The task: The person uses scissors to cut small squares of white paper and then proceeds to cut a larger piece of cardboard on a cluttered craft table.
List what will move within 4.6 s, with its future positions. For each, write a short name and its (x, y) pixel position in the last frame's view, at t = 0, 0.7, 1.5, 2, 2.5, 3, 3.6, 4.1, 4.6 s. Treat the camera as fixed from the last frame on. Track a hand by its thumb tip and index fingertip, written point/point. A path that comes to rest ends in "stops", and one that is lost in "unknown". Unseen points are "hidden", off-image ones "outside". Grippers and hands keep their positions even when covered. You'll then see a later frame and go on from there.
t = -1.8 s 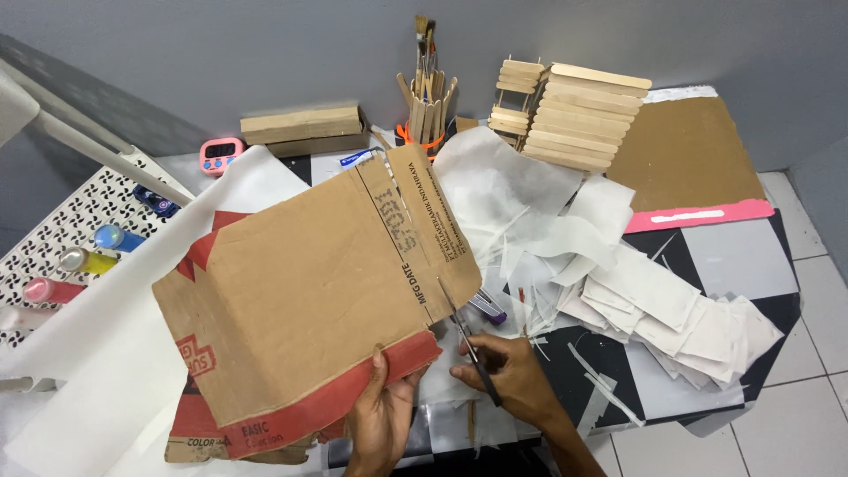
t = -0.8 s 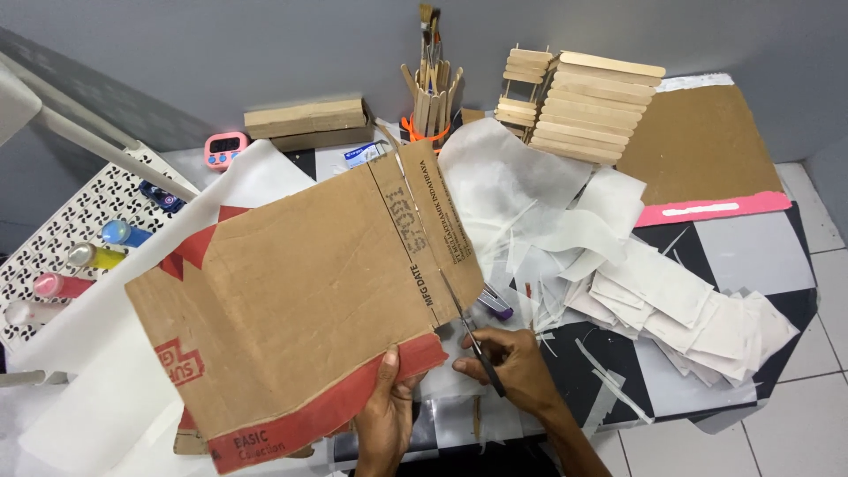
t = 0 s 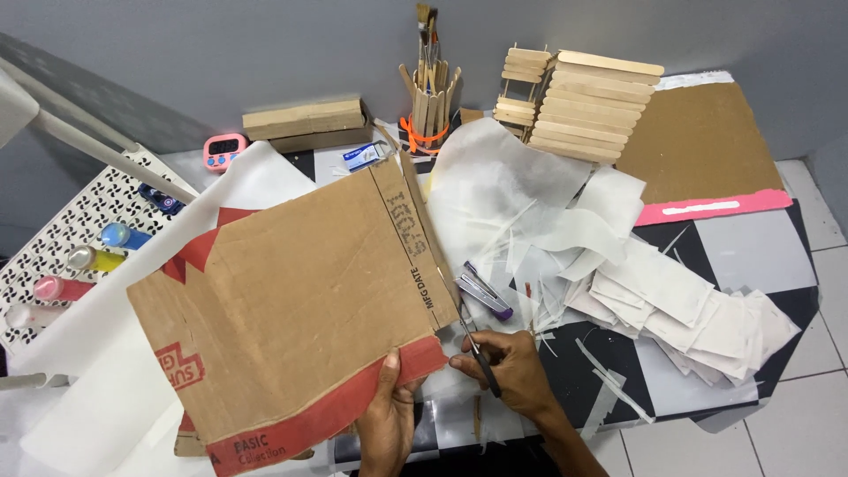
large brown and red cardboard sheet: (294, 315) (290, 329) (288, 327) (299, 340) stops
black-handled scissors: (472, 341) (451, 286) (435, 280) (530, 273) (530, 273) (539, 268) (563, 275) (508, 303) (475, 329)
printed cardboard strip piece: (421, 219) (407, 237) (410, 222) (443, 208) (461, 288) (474, 269) (473, 279) (425, 255) (442, 259)
left hand: (392, 354)/(368, 330) (334, 373)/(337, 351) (309, 379)/(313, 344) (421, 365)/(429, 334) (455, 324)/(453, 287) (444, 317)/(419, 278) (438, 313)/(399, 278) (413, 283)/(403, 267) (422, 282)/(409, 267)
right hand: (449, 362)/(460, 359) (439, 314)/(461, 265) (435, 286)/(426, 271) (489, 295)/(514, 275) (494, 296)/(507, 272) (488, 281)/(500, 267) (515, 276)/(538, 253) (474, 320)/(469, 281) (449, 354)/(446, 324)

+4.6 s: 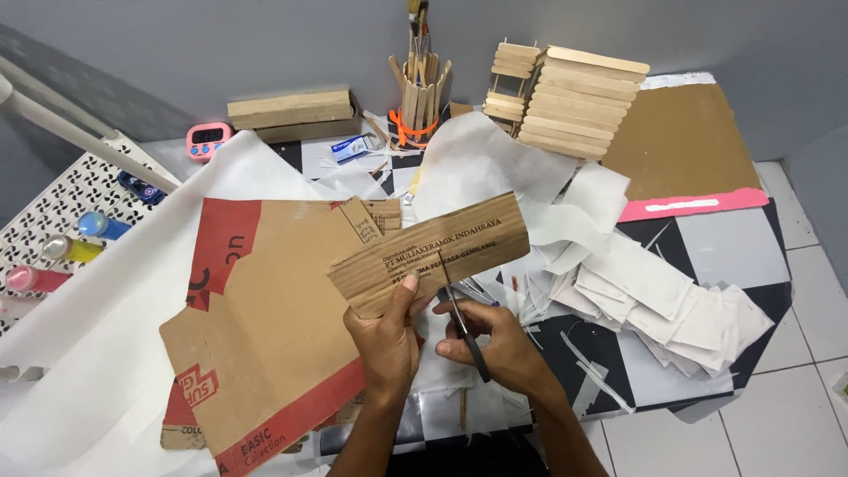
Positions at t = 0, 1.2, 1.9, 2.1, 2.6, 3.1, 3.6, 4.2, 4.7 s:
black-handled scissors: (462, 322) (441, 309) (447, 302) (440, 300) (435, 290) (445, 273) (454, 272) (481, 265) (498, 248)
printed cardboard strip piece: (431, 253) (427, 254) (442, 266) (439, 264) (449, 271) (448, 256) stops
small printed cardboard offcut: hidden hidden hidden hidden hidden (353, 284) (364, 283) (367, 255) (367, 255)
left hand: (411, 275)/(398, 260) (397, 263)/(391, 266) (414, 270)/(395, 263) (413, 272)/(394, 263) (421, 277)/(403, 266) (364, 294)/(348, 287) (376, 285)/(348, 254) (391, 149)/(390, 145) (438, 170)/(435, 144)
right hand: (436, 347)/(433, 317) (428, 342)/(434, 332) (432, 335)/(438, 317) (431, 332)/(438, 319) (430, 323)/(435, 306) (441, 306)/(452, 284) (481, 308)/(495, 265) (496, 292)/(513, 270) (434, 301)/(438, 254)

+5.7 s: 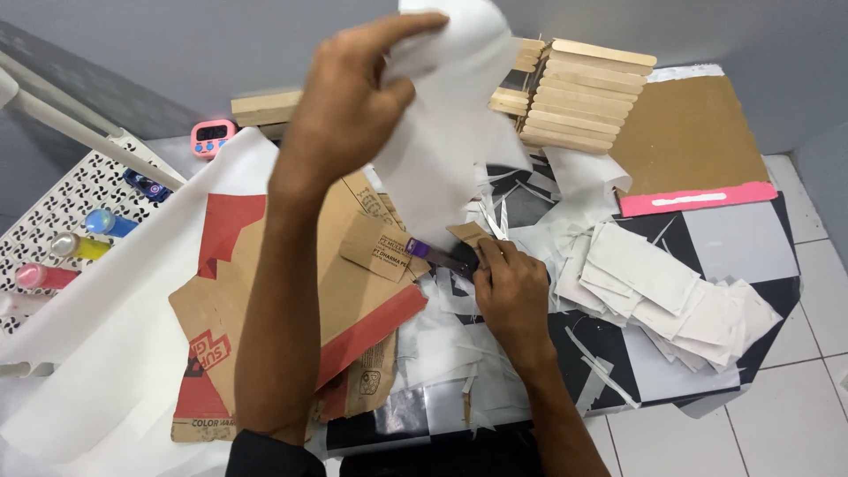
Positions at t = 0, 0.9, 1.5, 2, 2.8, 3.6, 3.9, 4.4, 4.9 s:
printed cardboard strip piece: (470, 237) (509, 214) (520, 224) (523, 222) (561, 186) (604, 157) (667, 136) (712, 161) (714, 171)
notched translucent white paper sheet: (444, 119) (466, 211) (454, 229) (485, 256) (489, 238) (511, 229) (539, 232) (554, 225) (560, 216)
left hand: (392, 89)/(442, 24) (496, 262)/(512, 263) (469, 265)/(472, 236) (460, 262)/(466, 260) (410, 189)/(388, 146) (424, 165)/(436, 135) (406, 226)/(422, 161) (369, 153)/(338, 103) (381, 153)/(360, 130)
right hand: (486, 267)/(480, 245) (527, 234)/(519, 215) (542, 234)/(533, 209) (523, 239)/(517, 221) (555, 239)/(553, 232) (606, 209)/(610, 192) (656, 205)/(675, 205) (671, 222)/(690, 217) (671, 223)/(691, 207)

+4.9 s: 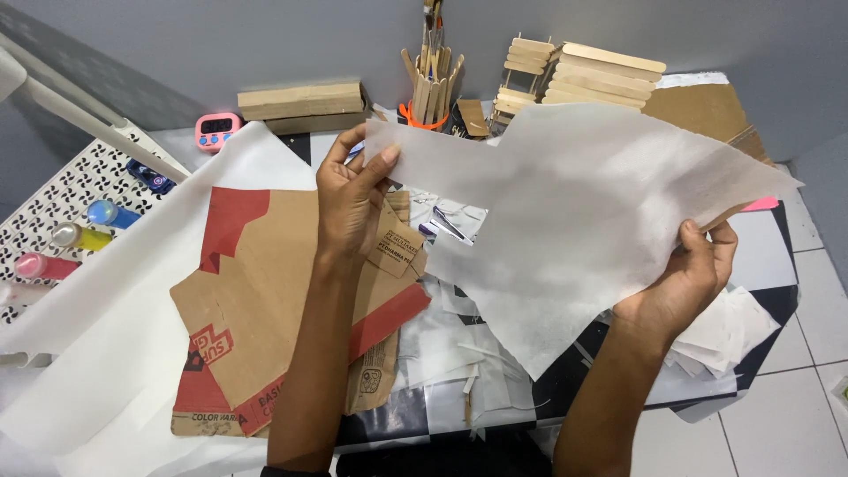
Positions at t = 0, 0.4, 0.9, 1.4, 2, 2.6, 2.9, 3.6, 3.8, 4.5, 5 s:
printed cardboard strip piece: (726, 179) (719, 180) (711, 190) (698, 207) (807, 254) (457, 267) (455, 260) (463, 269) (459, 264) stops
notched translucent white paper sheet: (570, 219) (558, 212) (565, 189) (582, 192) (547, 181) (491, 225) (475, 213) (451, 213) (449, 206) stops
left hand: (394, 152)/(372, 127) (378, 144)/(352, 131) (381, 147)/(366, 126) (494, 292)/(467, 249) (425, 268)/(405, 224) (435, 279)/(420, 237) (419, 262)/(398, 225) (450, 262)/(451, 239) (442, 250)/(446, 250) (450, 258)/(454, 238) (457, 269)/(457, 238)
right hand: (681, 229)/(701, 214) (669, 224)/(693, 213) (658, 231)/(673, 257) (656, 228)/(668, 227) (775, 273)/(766, 291) (489, 280)/(483, 283) (484, 275)/(467, 276) (484, 276)/(510, 238) (478, 271)/(501, 233) (475, 270)/(490, 230) (471, 269)/(487, 227)

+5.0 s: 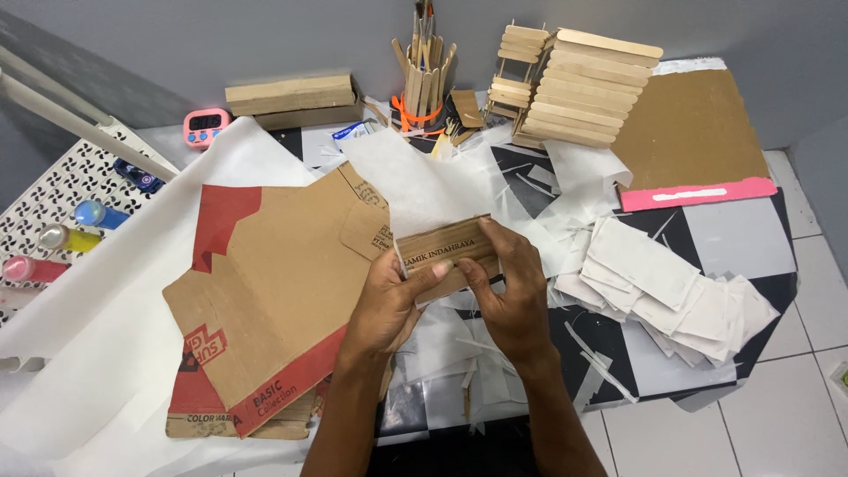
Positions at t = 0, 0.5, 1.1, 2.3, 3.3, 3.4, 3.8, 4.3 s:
printed cardboard strip piece: (448, 257) (435, 261) (437, 264) (464, 259) (468, 253) (469, 253) (470, 253) (438, 228)
notched translucent white paper sheet: (443, 193) (439, 204) (459, 210) (473, 204) (477, 198) (477, 199) (476, 198) (482, 194)
left hand: (450, 262)/(451, 230) (429, 264)/(427, 229) (435, 267)/(436, 230) (441, 270)/(440, 236) (436, 259)/(424, 230) (433, 264)/(428, 242) (438, 263)/(424, 234) (410, 244)/(392, 219)
right hand: (465, 261)/(480, 218) (503, 265)/(474, 286) (484, 274)/(511, 225) (518, 257)/(528, 221) (515, 255)/(522, 222) (519, 255)/(523, 222) (515, 252)/(520, 221) (435, 286)/(427, 285)

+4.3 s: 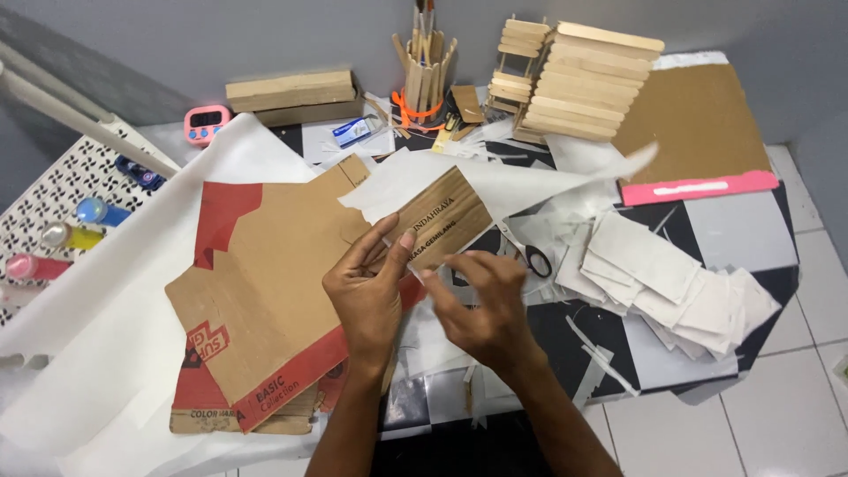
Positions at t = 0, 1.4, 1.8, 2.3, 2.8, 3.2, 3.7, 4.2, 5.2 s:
printed cardboard strip piece: (437, 221) (460, 214) (478, 194) (497, 214) (507, 207) (520, 192) (487, 194) (438, 242) (436, 243)
notched translucent white paper sheet: (481, 187) (443, 225) (469, 237) (478, 262) (484, 246) (493, 178) (483, 169) (477, 212) (497, 232)
left hand: (409, 237)/(391, 213) (419, 235)/(398, 202) (431, 213)/(421, 210) (484, 213)/(479, 222) (503, 212)/(512, 149) (518, 327)/(511, 263) (398, 225)/(392, 189) (428, 245)/(343, 206) (433, 266)/(413, 222)
right hand: (434, 280)/(427, 278) (494, 210)/(496, 206) (516, 203)/(526, 187) (528, 218)/(521, 218) (528, 228)/(525, 232) (578, 157)/(573, 170) (536, 221)/(536, 229) (459, 281)/(455, 274) (467, 291)/(462, 271)

